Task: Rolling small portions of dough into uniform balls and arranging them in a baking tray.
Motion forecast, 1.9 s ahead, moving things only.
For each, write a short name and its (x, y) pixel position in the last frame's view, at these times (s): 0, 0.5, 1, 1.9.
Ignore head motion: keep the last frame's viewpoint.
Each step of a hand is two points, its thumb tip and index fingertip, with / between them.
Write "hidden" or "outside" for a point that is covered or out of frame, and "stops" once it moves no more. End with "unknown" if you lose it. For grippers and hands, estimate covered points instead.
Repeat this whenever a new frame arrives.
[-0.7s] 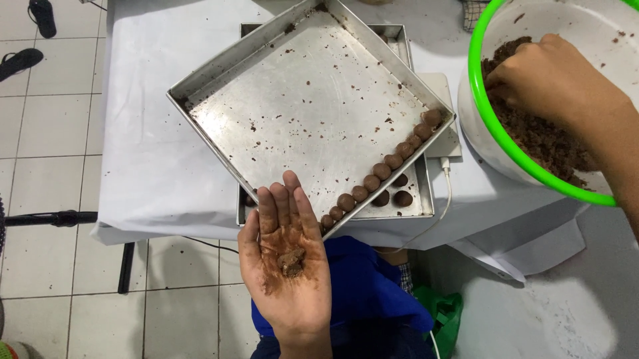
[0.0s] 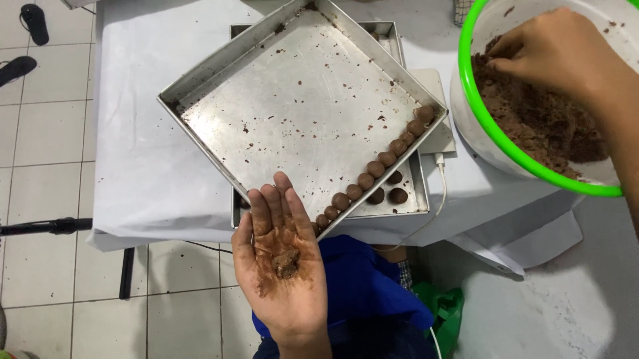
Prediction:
right hand: (503, 67)/(504, 49) (499, 61)/(499, 45) (499, 49)/(494, 33) (492, 64)/(488, 48)

